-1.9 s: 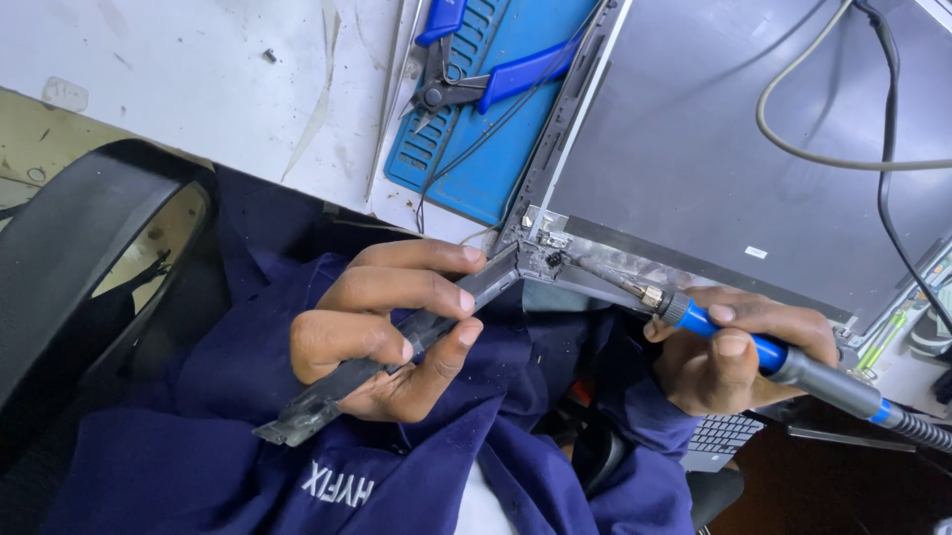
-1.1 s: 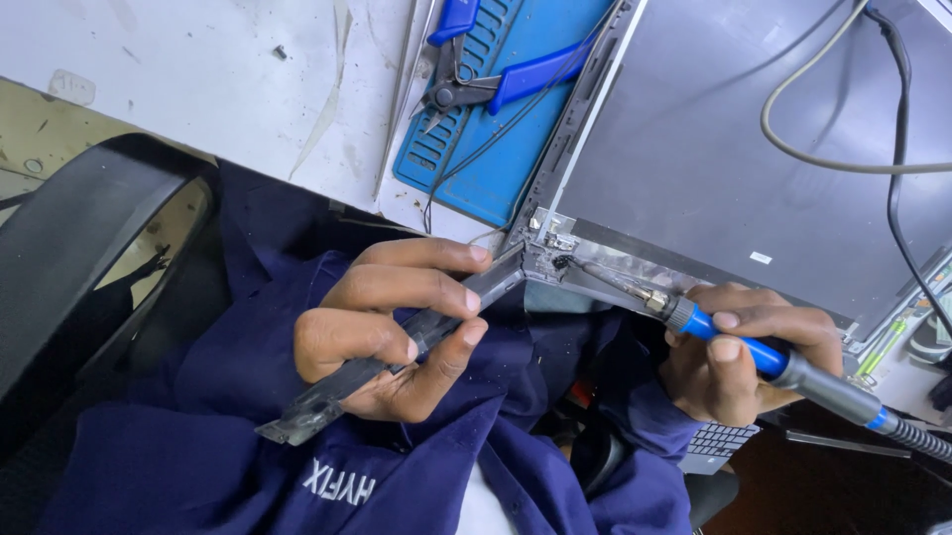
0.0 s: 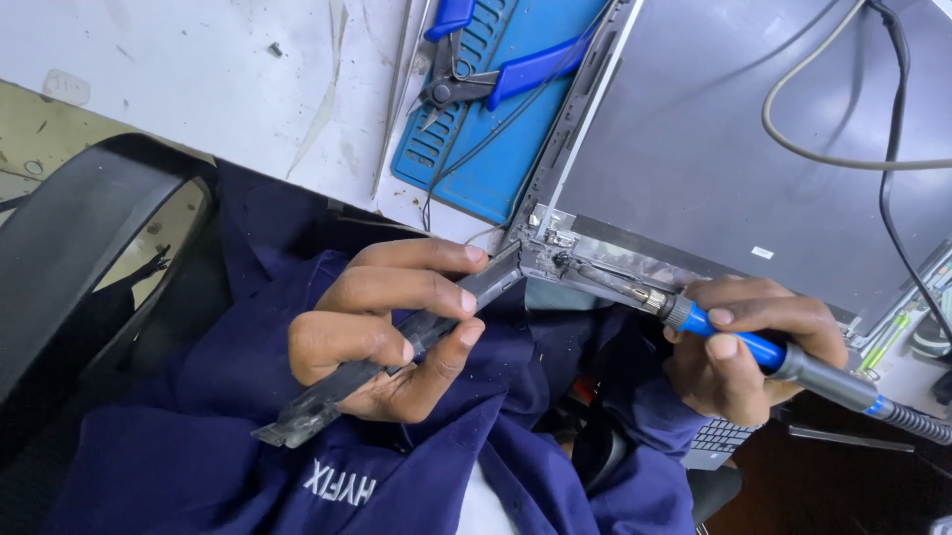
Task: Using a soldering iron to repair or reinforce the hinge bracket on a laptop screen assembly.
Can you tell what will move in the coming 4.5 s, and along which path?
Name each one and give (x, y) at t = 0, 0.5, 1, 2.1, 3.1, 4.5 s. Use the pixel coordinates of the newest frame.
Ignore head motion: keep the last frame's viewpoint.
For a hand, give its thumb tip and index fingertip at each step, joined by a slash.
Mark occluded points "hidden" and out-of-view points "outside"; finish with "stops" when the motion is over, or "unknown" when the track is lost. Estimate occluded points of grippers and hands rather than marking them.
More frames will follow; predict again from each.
blue and grey soldering iron: (768, 354) (774, 354) (778, 366) (768, 347) (770, 350) (763, 375)
black plastic strip: (396, 348) (396, 346) (393, 339) (430, 320) (413, 453) (391, 512)
left hand: (467, 326)/(391, 347) (467, 325)/(391, 345) (466, 320)/(389, 338) (478, 323)/(412, 323) (476, 434)/(394, 460) (459, 492)/(376, 522)
right hand: (723, 332)/(730, 322) (737, 332)/(737, 329) (745, 345)/(744, 336) (734, 322)/(711, 309) (736, 322)/(738, 309) (729, 348)/(724, 332)

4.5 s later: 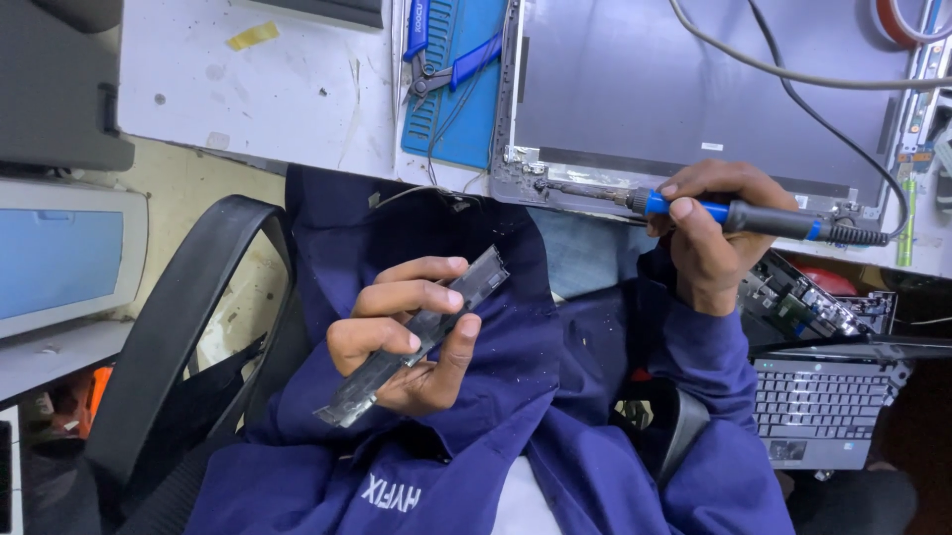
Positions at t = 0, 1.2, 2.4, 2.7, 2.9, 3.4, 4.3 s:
blue and grey soldering iron: (718, 213) (725, 181) (727, 215) (709, 231) stops
black plastic strip: (416, 336) (432, 337) (436, 340) (443, 335) (449, 342) (465, 344) (458, 355)
left hand: (468, 323)/(405, 339) (483, 324)/(421, 340) (486, 330)/(422, 341) (496, 321)/(432, 333) (498, 328)/(436, 345) (512, 330)/(452, 346) (503, 342)/(445, 356)
right hand: (676, 196)/(676, 196) (677, 159)/(691, 172) (678, 206)/(687, 196) (666, 219)/(670, 207) (658, 222)/(668, 213) (662, 229)/(670, 222) (667, 233)/(672, 211)

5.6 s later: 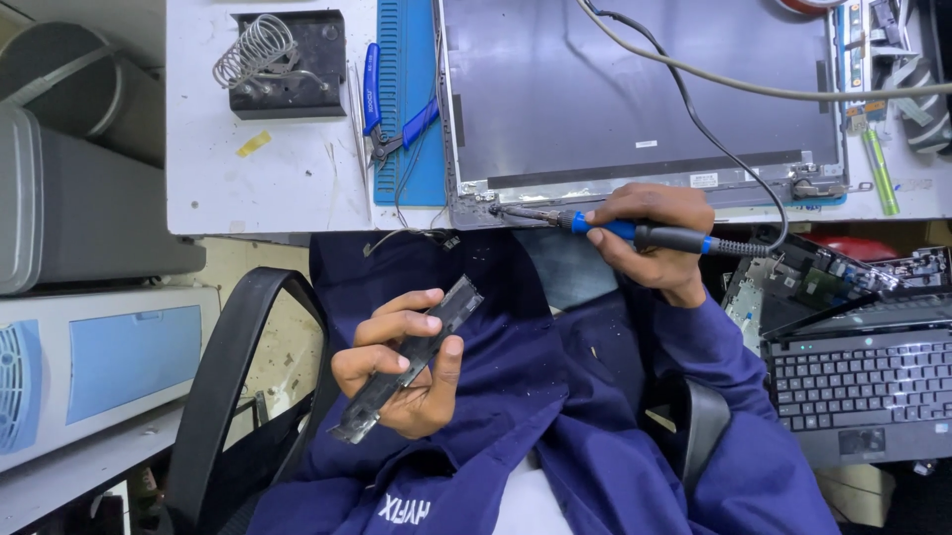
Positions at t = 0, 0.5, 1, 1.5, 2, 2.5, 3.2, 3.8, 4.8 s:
blue and grey soldering iron: (626, 230) (626, 231) (627, 233) (633, 229) (630, 231) (629, 231) (628, 230) (646, 222) (629, 225)
right hand: (587, 224)/(589, 224) (585, 230)/(587, 224) (588, 229)/(592, 225) (593, 227)/(597, 219) (591, 227)/(594, 221) (589, 226)/(593, 230) (589, 225)/(593, 229) (593, 227)/(607, 204) (568, 218)/(582, 211)

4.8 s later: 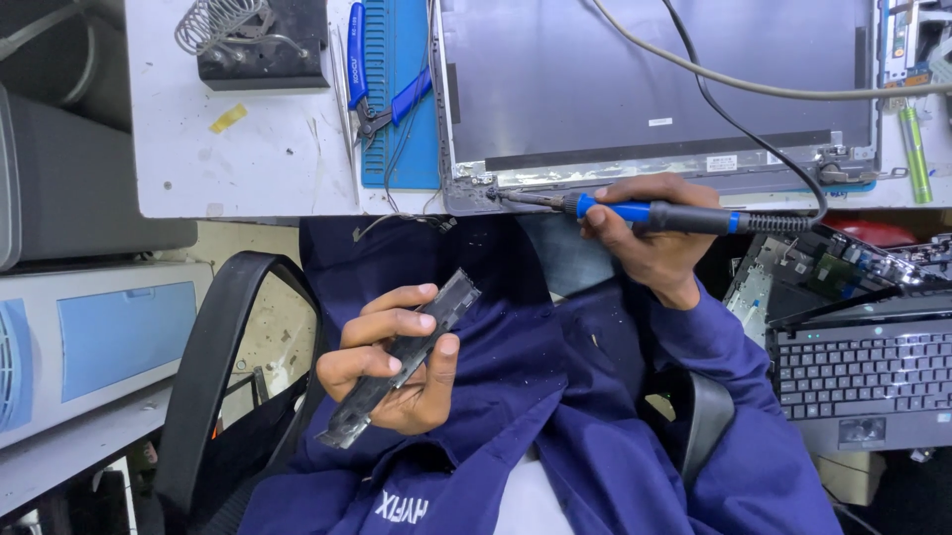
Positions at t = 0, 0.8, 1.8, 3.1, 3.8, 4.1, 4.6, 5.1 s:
blue and grey soldering iron: (641, 213) (644, 211) (633, 214) (634, 200) (639, 200) (643, 201) (662, 183) (638, 188)
black plastic strip: (403, 358) (403, 357) (402, 357) (398, 361) (399, 363) (397, 365) (325, 353) (352, 349)
left hand: (452, 335)/(393, 364) (454, 336)/(394, 361) (456, 334)/(398, 361) (450, 338)/(395, 364) (450, 340)/(392, 368) (449, 341)/(392, 368) (379, 329)/(308, 352) (407, 322)/(345, 350)
right hand: (574, 204)/(590, 196) (580, 203)/(591, 194) (578, 209)/(587, 203) (578, 200)/(592, 190) (586, 200)/(597, 191) (588, 202)/(604, 195) (606, 191)/(614, 176) (589, 192)/(593, 183)

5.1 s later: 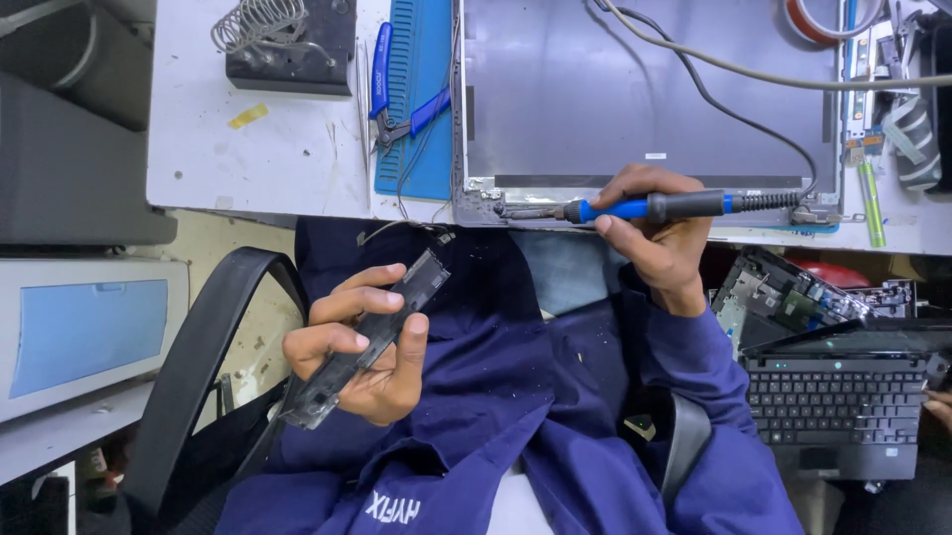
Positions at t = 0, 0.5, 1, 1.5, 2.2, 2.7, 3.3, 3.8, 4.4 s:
black plastic strip: (366, 339) (365, 341) (347, 343) (401, 347) stops
left hand: (420, 316)/(358, 340) (420, 316)/(358, 340) (398, 317)/(337, 344) (449, 324)/(395, 347) stops
right hand: (594, 209)/(597, 201) (592, 213)/(596, 205) (597, 204)/(599, 197) (592, 193)/(596, 189) stops

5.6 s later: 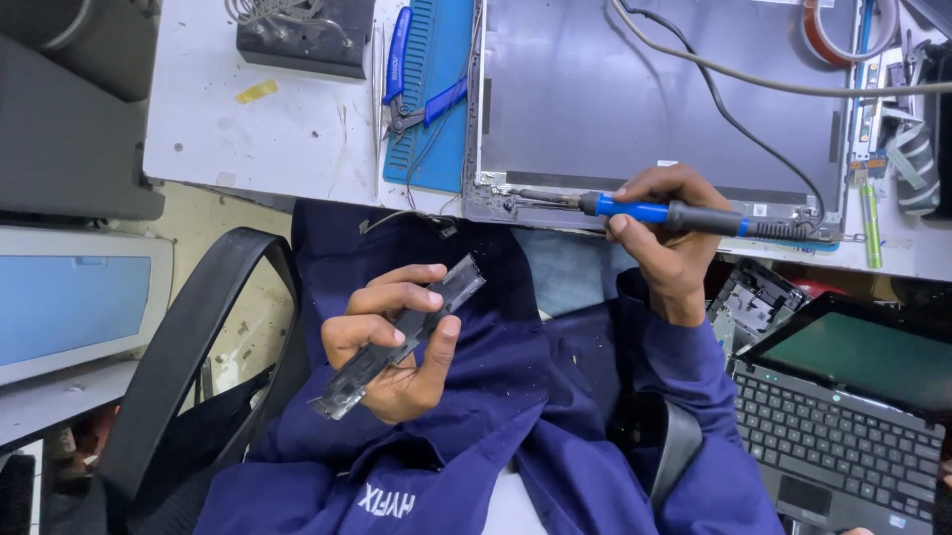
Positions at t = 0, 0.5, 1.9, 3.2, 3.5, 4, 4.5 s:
blue and grey soldering iron: (657, 214) (655, 224) (659, 212) (656, 197) (661, 195) (652, 226) (652, 225)
right hand: (611, 207)/(622, 195) (607, 218)/(617, 214) (605, 211)/(613, 205) (615, 187)/(620, 186) (619, 184)/(624, 183) (605, 224)/(617, 217) (602, 221)/(608, 213)

